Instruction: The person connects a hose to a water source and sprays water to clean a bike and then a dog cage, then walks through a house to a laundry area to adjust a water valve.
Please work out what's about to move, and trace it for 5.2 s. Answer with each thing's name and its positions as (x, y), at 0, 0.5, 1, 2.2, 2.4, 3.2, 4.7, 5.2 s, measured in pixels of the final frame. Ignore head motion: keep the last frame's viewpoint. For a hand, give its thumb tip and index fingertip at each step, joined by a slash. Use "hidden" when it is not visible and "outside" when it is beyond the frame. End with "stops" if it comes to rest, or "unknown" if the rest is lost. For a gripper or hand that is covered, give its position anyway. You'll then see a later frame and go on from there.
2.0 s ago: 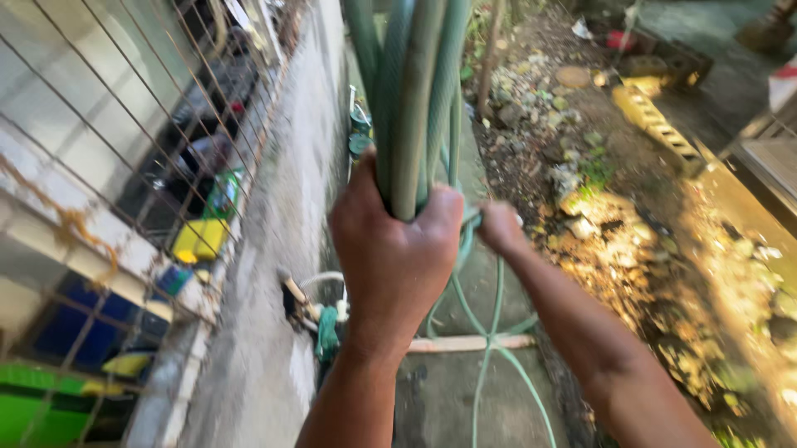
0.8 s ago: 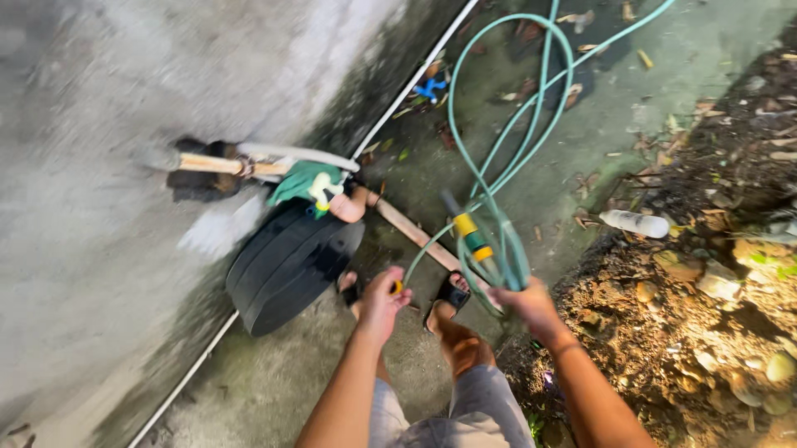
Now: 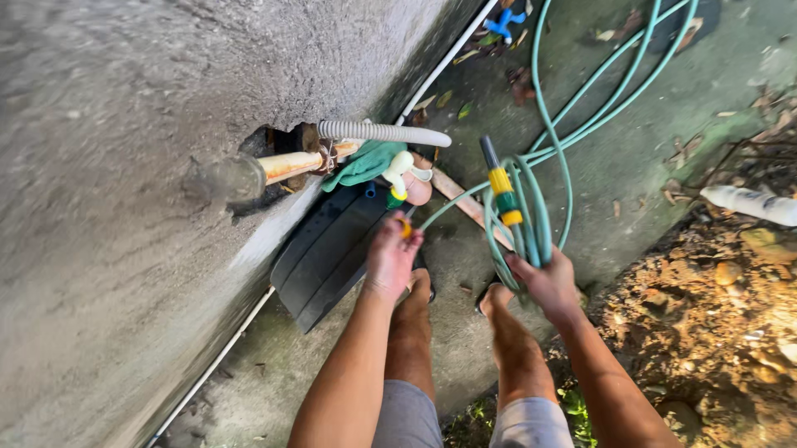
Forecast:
green garden hose with yellow nozzle: (521, 212) (474, 173) (451, 142) (445, 122) (446, 121) (517, 181) outside outside
left hand: (395, 222)/(400, 215) (396, 242)/(396, 231) (405, 226)/(386, 220) (411, 217)/(409, 208) (408, 212)/(402, 203) (394, 210)/(385, 195) (678, 216)/(659, 176) outside
right hand: (510, 256)/(516, 248) (451, 196)/(456, 198) (409, 157)/(419, 158) (422, 154)/(417, 148) (426, 154)/(424, 145) (504, 215)/(509, 218) outside unknown

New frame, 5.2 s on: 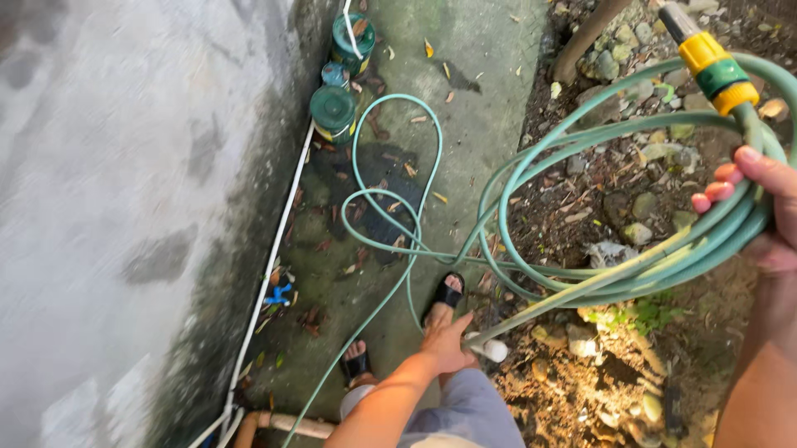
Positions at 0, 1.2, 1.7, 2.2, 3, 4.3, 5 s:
green garden hose with yellow nozzle: (666, 199) outside outside outside outside outside outside
left hand: (466, 354)/(467, 314) outside outside outside outside outside outside
right hand: (749, 157)/(752, 180) outside outside outside outside outside outside

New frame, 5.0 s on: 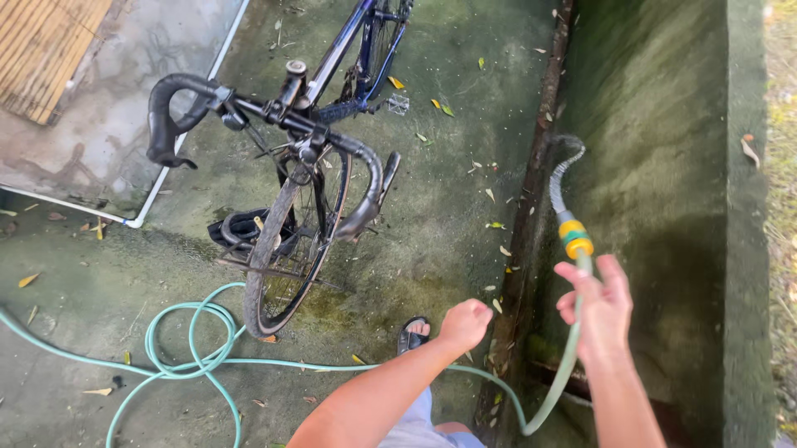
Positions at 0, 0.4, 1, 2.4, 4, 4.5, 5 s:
green garden hose with yellow nozzle: (573, 336) (502, 354) outside (65, 335) outside outside outside
left hand: (490, 311)/(486, 310) (471, 303)/(472, 314) (257, 416)/(270, 413) (67, 245)/(71, 256) outside outside outside
right hand: (582, 272)/(603, 253) (474, 329)/(467, 319) (313, 394)/(313, 402) (24, 263)/(41, 247) unknown

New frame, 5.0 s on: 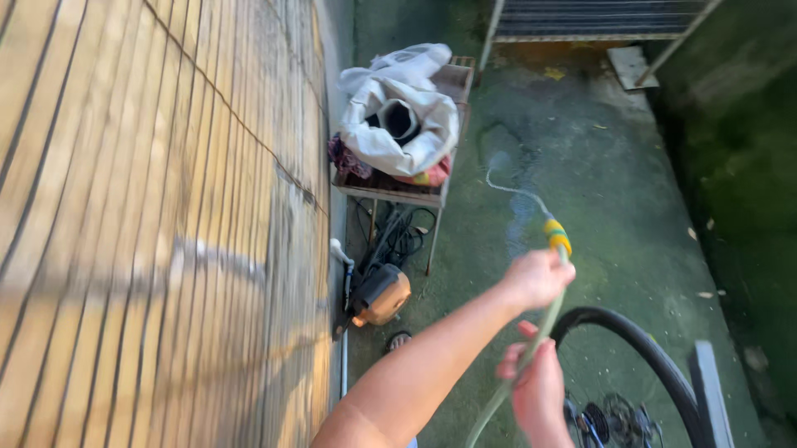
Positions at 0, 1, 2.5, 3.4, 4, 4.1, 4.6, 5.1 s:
green garden hose with yellow nozzle: (545, 324) (536, 282) (613, 303) (621, 434) outside outside outside (538, 319)
pink patterned cloth: (345, 157) (373, 204) (562, 320) outside outside outside stops
left hand: (564, 269)/(556, 273) (337, 219)/(342, 215) (604, 287)/(609, 280) outside outside outside outside (563, 306)/(552, 285)
right hand: (540, 345)/(517, 334) (540, 286)/(527, 286) (597, 329)/(595, 331) (589, 433)/(609, 423) outside/(612, 438) outside/(609, 433) (585, 429)/(600, 415) (596, 286)/(580, 287)

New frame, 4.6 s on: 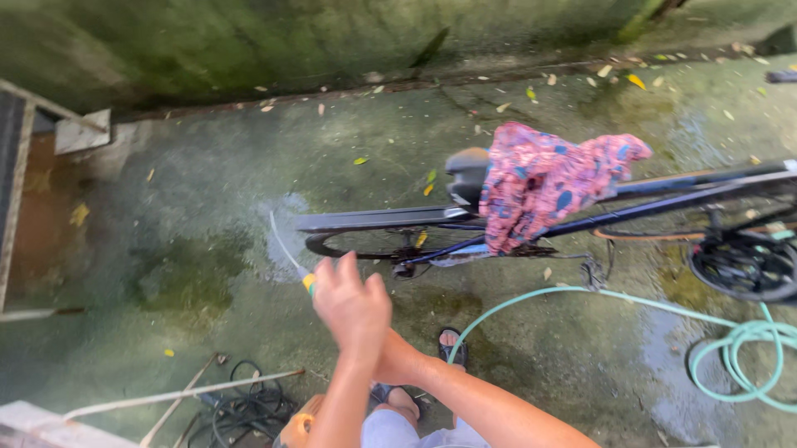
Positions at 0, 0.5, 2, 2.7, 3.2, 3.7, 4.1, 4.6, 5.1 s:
green garden hose with yellow nozzle: (467, 333) (268, 381) (237, 384) (407, 407) outside (94, 401) (76, 305) (22, 226) outside
left hand: (376, 276)/(350, 256) (254, 359)/(243, 352) (170, 339)/(177, 338) unknown
right hand: (352, 369)/(342, 349) (255, 292)/(257, 305) (246, 387)/(258, 394) (553, 376)/(567, 388) (323, 404)/(334, 407) (104, 319)/(107, 325) (19, 259)/(39, 260) outside outside

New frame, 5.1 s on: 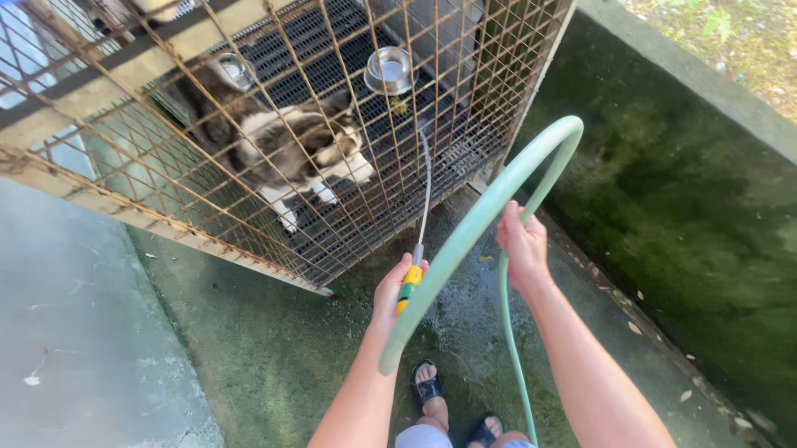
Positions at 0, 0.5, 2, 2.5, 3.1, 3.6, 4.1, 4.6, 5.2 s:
green garden hose with yellow nozzle: (467, 236) (538, 308) (572, 327) (683, 239) (682, 323) (684, 320) (690, 280) (694, 258) (729, 246)
left hand: (405, 258)/(417, 262) (442, 238)/(436, 236) (505, 236)/(483, 231) (669, 240)/(635, 225) (604, 265)/(569, 263) (611, 257)/(574, 255) (618, 226)/(582, 228) (622, 206)/(587, 211) (664, 189)/(622, 195)
right hand: (510, 215)/(504, 225) (599, 293)/(604, 264) (549, 261)/(531, 263) (549, 157)/(550, 167) (577, 197)/(565, 188) (640, 244)/(631, 219) (627, 229)/(616, 208) (643, 216)/(633, 198) (601, 179)/(589, 190)

